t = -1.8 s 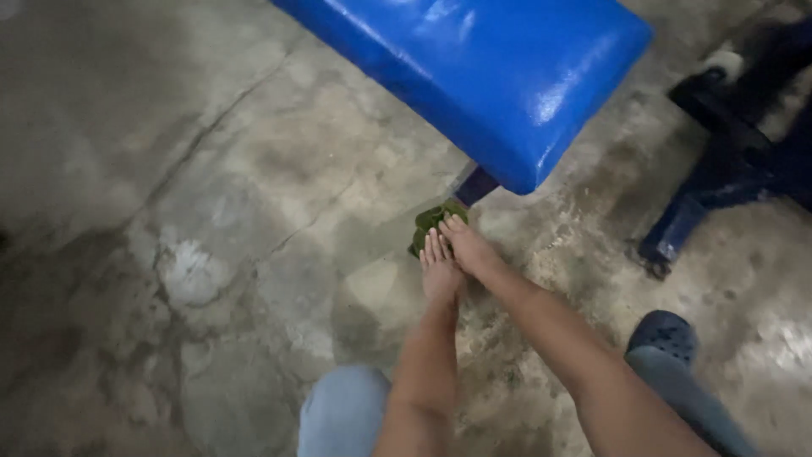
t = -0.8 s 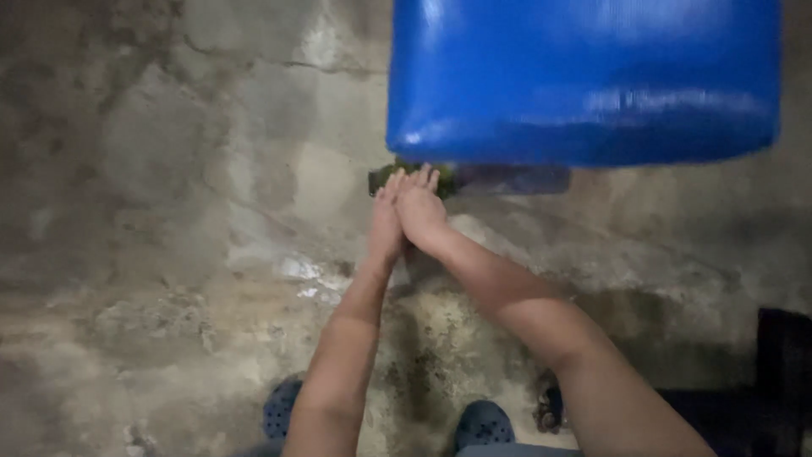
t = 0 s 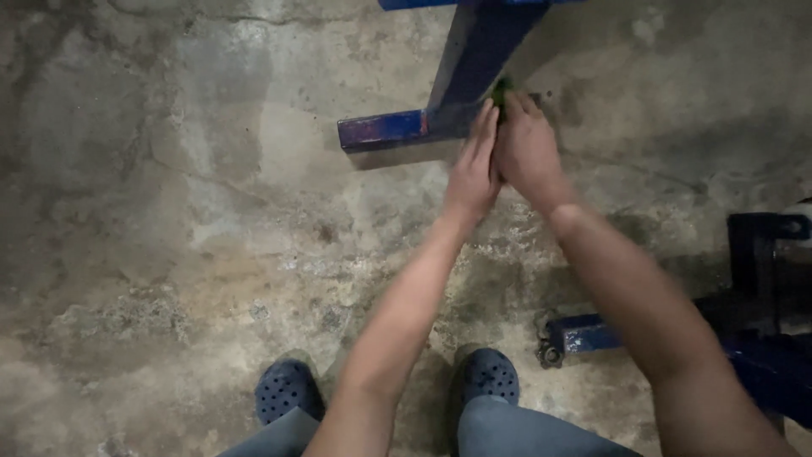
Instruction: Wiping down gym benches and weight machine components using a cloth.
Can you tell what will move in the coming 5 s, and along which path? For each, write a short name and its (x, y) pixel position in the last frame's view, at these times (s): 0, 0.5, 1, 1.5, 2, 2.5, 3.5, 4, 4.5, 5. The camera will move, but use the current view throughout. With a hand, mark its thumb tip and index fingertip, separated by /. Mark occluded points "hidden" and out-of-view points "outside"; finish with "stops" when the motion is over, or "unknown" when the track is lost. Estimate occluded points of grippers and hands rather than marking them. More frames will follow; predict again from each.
green cloth: (502, 94) (506, 108) (493, 116) (517, 108) (496, 122) (649, 246) (656, 346) (652, 346) (640, 348) (627, 359)
left hand: (491, 156)/(491, 109) (488, 164)/(489, 123) (480, 157)/(471, 131) (503, 147)/(504, 122) (479, 142)/(476, 120) (646, 261)/(652, 210) (608, 364)/(648, 343) (608, 369)/(648, 344) (604, 364)/(638, 350) (590, 373)/(631, 359)
right hand: (494, 123)/(495, 111) (492, 150)/(489, 120) (472, 149)/(469, 127) (502, 144)/(503, 120) (488, 152)/(486, 139) (689, 268)/(660, 236) (614, 379)/(643, 353) (610, 375)/(643, 347) (591, 376)/(635, 357) (600, 388)/(630, 365)

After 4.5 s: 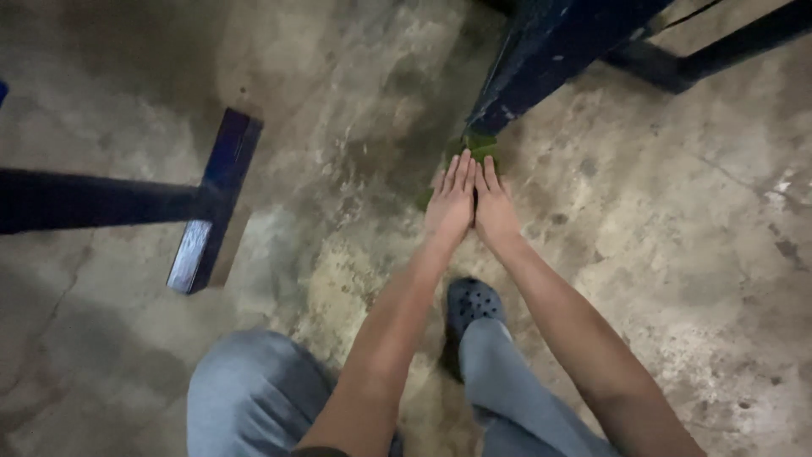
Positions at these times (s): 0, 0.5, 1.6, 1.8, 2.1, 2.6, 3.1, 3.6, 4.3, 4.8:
green cloth: (472, 156) (464, 179) (600, 9) (593, 3) (590, 5) (587, 33) (579, 45) (577, 35) (582, 8) outside
left hand: (468, 193)/(472, 160) (460, 213)/(465, 175) (575, 141)/(578, 79) (583, 134)/(582, 60) (563, 141)/(571, 80) (551, 135)/(558, 85) (555, 182)/(557, 138) (535, 100)/(525, 76) (578, 97)/(578, 28) (600, 85)/(610, 11)
right hand: (474, 207)/(477, 164) (472, 214)/(469, 179) (592, 101)/(596, 36) (591, 93)/(607, 26) (583, 95)/(598, 30) (577, 123)/(566, 74) (595, 103)/(590, 58) (580, 102)/(580, 52) (592, 81)/(610, 20) (617, 35)/outside

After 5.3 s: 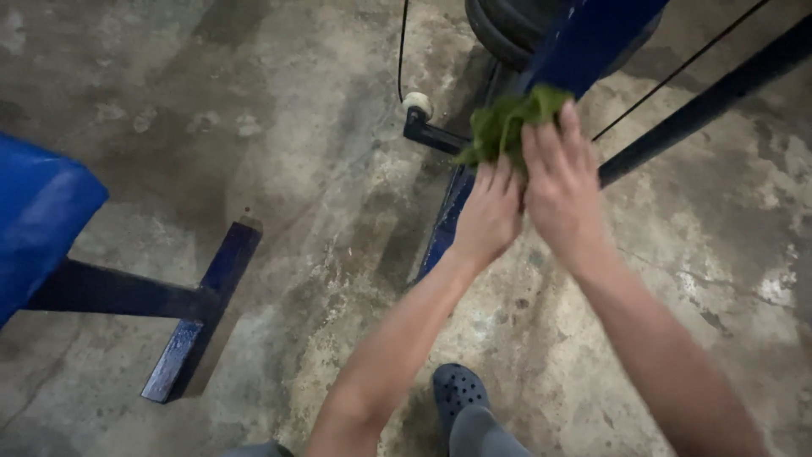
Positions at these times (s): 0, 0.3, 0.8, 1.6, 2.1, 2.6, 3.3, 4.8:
green cloth: (511, 127) (535, 88) (555, 42) (492, 151) outside outside outside hidden
left hand: (520, 190)/(521, 152) (545, 177)/(540, 138) (556, 149)/(558, 107) (511, 209)/(507, 174) (597, 118)/(602, 39) outside outside outside
right hand: (533, 160)/(531, 125) (554, 136)/(553, 91) (579, 99)/(576, 51) (520, 184)/(514, 152) (639, 47)/outside unknown

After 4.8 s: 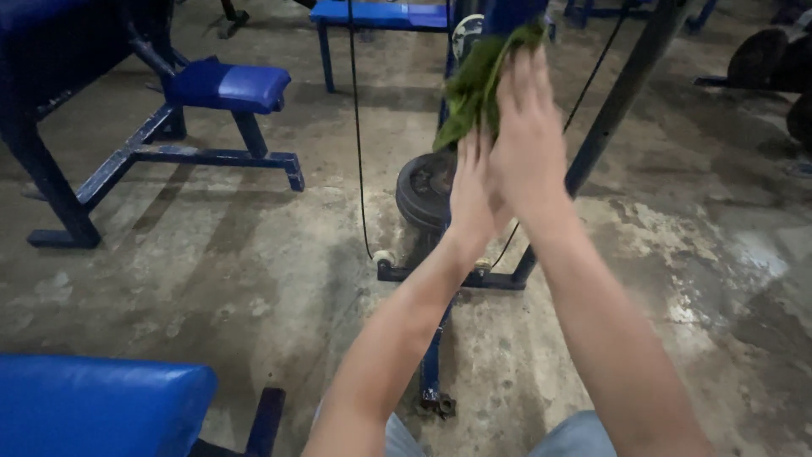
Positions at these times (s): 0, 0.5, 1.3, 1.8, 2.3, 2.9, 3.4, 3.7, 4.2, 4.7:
green cloth: (488, 83) (490, 23) outside outside outside outside outside outside outside outside
left hand: (525, 177)/(504, 119) (526, 135)/(504, 72) (535, 108)/(518, 42) (544, 79)/(527, 19) (554, 101)/(532, 51) (564, 75)/(534, 5) (562, 64)/outside (550, 96)/(530, 32) (578, 37)/outside outside
right hand: (487, 115)/(507, 57) (489, 60)/outside (492, 31)/outside outside (522, 22)/outside outside outside (520, 11)/outside outside outside

